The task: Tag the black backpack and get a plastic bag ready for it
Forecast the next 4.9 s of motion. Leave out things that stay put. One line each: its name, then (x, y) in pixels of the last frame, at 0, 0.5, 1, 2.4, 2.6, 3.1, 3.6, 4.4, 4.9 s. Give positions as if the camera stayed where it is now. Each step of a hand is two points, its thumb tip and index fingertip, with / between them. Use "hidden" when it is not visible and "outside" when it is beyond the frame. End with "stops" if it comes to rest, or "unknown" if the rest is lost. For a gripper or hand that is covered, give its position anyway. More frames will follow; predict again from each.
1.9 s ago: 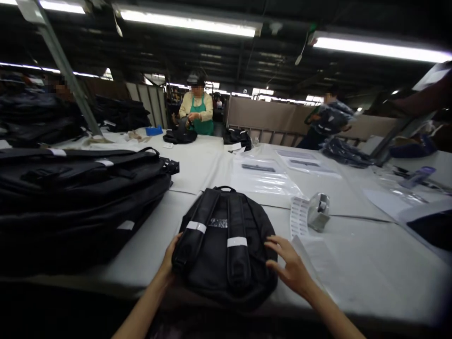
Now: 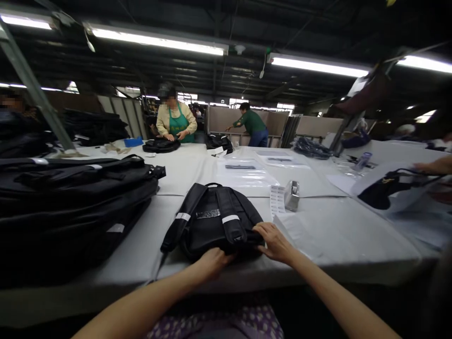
left hand: (223, 270)/(240, 253) (214, 268)/(223, 258) (227, 267)/(236, 249) (202, 247)/(185, 231) (194, 242)/(190, 241) outside (220, 338)/(222, 325) (242, 260)/(249, 245) (241, 263)/(243, 257)
right hand: (259, 247)/(253, 235) (253, 240)/(241, 237) (243, 237)/(232, 237) (200, 237)/(207, 235) (198, 237)/(206, 236) (197, 241)/(207, 237) (195, 244)/(208, 239) (255, 244)/(249, 229) (256, 241)/(248, 235)

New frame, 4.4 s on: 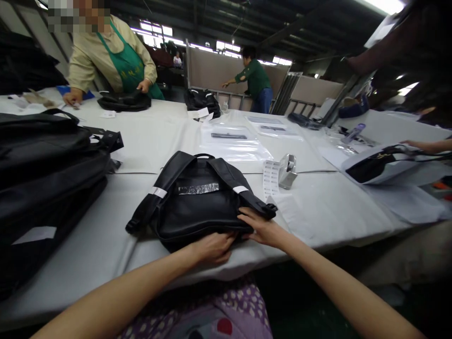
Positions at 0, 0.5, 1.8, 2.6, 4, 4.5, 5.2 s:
black backpack: (203, 202) (206, 201) (205, 212) (210, 208) hidden (193, 163) (193, 163)
left hand: (230, 251)/(239, 233) (229, 253)/(231, 244) (177, 245)/(188, 237) (187, 226)/(180, 214) unknown
right hand: (246, 232)/(239, 216) (248, 230)/(238, 223) (247, 216)/(249, 205) (235, 222)/(232, 212) unknown

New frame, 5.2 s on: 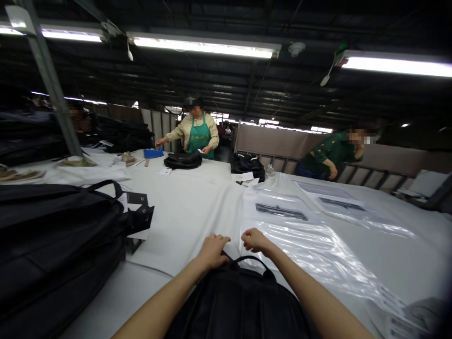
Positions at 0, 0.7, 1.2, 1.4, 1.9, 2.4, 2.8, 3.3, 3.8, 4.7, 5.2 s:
black and white hang tags: (229, 252) (226, 257) (228, 246) (223, 244) (214, 241) (229, 231) (252, 274) (260, 299) (269, 304) outside (216, 329)
left hand: (227, 263)/(231, 245) (216, 264)/(222, 255) (215, 240)/(219, 239) (216, 241)/(218, 240) (218, 237)/(219, 234) (226, 238)/(227, 218) (245, 282)/(244, 288) (264, 265)/(255, 266) (260, 280)/(255, 283) unknown
right hand: (241, 239)/(242, 242) (251, 250)/(246, 253) (244, 258)/(247, 263) (231, 238)/(239, 260) (233, 216)/(228, 240) (232, 239)/(230, 231) (253, 258)/(252, 276) (261, 295)/(258, 278) (270, 293)/(264, 278) (243, 317)/(243, 324) (243, 320)/(241, 335)

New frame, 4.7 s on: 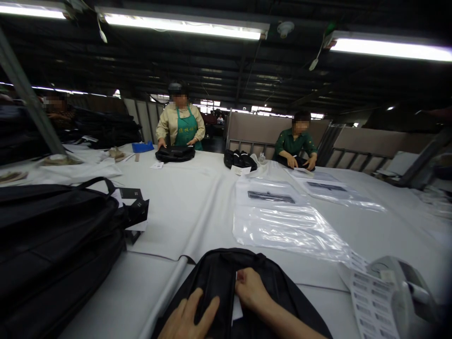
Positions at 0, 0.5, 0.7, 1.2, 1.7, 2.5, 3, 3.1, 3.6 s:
black backpack: (237, 301) (237, 301) outside (245, 292) (260, 285) (249, 293) (248, 289) (253, 275) (253, 275)
black and white hang tags: (237, 301) (211, 294) (226, 288) stops
right hand: (235, 285)/(236, 290) (235, 287)/(234, 298) (262, 278)/(256, 268) (261, 261)/(260, 261) (274, 288)/(263, 283) (273, 263)/(273, 265) (271, 259)/(274, 241) (259, 274)/(268, 252) (277, 237)/(275, 230)

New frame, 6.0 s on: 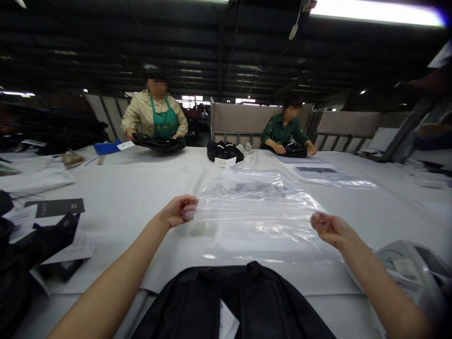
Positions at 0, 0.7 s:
clear plastic bag: (254, 202) (252, 217)
left hand: (198, 200)/(191, 205) (173, 275)/(171, 270)
right hand: (316, 216)/(321, 213) (287, 277)/(282, 277)

